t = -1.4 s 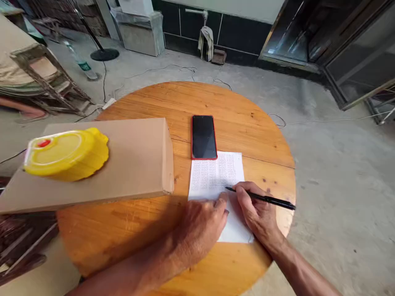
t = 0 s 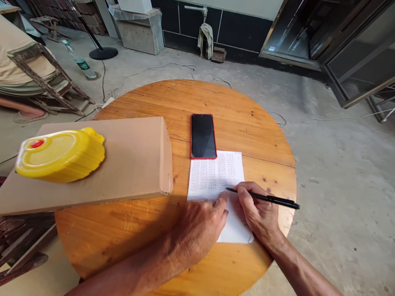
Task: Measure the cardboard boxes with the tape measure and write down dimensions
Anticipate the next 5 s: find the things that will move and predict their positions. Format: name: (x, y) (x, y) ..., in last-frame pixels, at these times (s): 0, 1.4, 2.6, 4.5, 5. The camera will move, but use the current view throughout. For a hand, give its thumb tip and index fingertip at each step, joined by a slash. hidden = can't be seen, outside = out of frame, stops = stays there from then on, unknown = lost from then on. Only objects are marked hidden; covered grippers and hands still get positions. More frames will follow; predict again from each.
black pen: (264, 197) (267, 196) (267, 198) (224, 202) (224, 202)
left hand: (220, 210)/(226, 195) (220, 210)/(226, 196) (220, 210)/(226, 195) (214, 209)/(218, 211) (208, 232)/(219, 229)

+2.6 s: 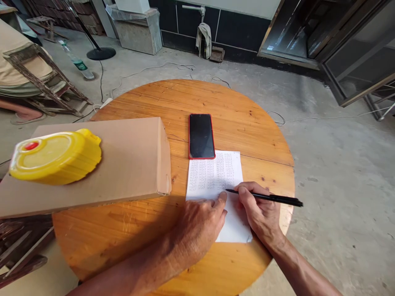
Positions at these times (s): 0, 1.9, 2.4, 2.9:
black pen: (265, 197) (223, 197) stops
left hand: (219, 210)/(225, 195) (212, 209)/(217, 211) (206, 232)/(217, 229) outside

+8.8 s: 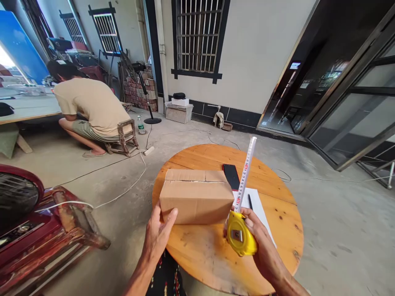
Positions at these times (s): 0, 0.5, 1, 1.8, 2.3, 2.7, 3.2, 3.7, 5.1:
black pen: (251, 204) (251, 204) (251, 204) (251, 204) (251, 204) (251, 204) (251, 204) (257, 213) (281, 213)
yellow tape measure: (241, 235) (234, 235) (209, 272) (231, 290) outside (209, 223) (193, 177) stops
brown cardboard box: (197, 197) (192, 194) (194, 194) (194, 184) stops
left hand: (173, 208)/(167, 198) (168, 209)/(160, 194) (169, 208)/(162, 193) (151, 205)/(156, 196) (154, 213)/(151, 204) (181, 218)/(180, 205) (189, 207)/(186, 193) (205, 220)/(211, 206) (253, 225)/(256, 222)
right hand: (247, 216)/(237, 210) (232, 203)/(219, 210) (212, 235)/(202, 259) unknown

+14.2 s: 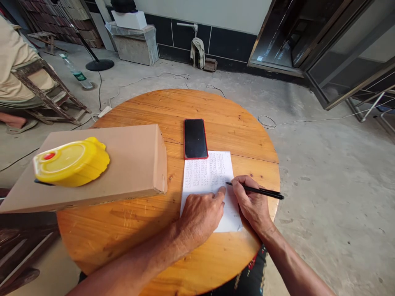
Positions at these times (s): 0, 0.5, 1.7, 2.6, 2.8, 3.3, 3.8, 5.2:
black pen: (256, 190) (255, 190) (232, 184) (217, 184) stops
yellow tape measure: (72, 162) (72, 162) (72, 162) (72, 162) (72, 162) (72, 162) (72, 162) (214, 159)
left hand: (218, 202)/(224, 190) (219, 203)/(224, 189) (215, 222)/(222, 210) (196, 240)/(200, 246) (191, 240)/(197, 245) (189, 252)/(199, 238) (191, 258)/(196, 241) unknown
right hand: (236, 182)/(233, 187) (236, 182)/(234, 189) (234, 187)/(225, 171) (237, 174)/(236, 172) (246, 180)/(235, 172) (245, 183)/(235, 172) unknown

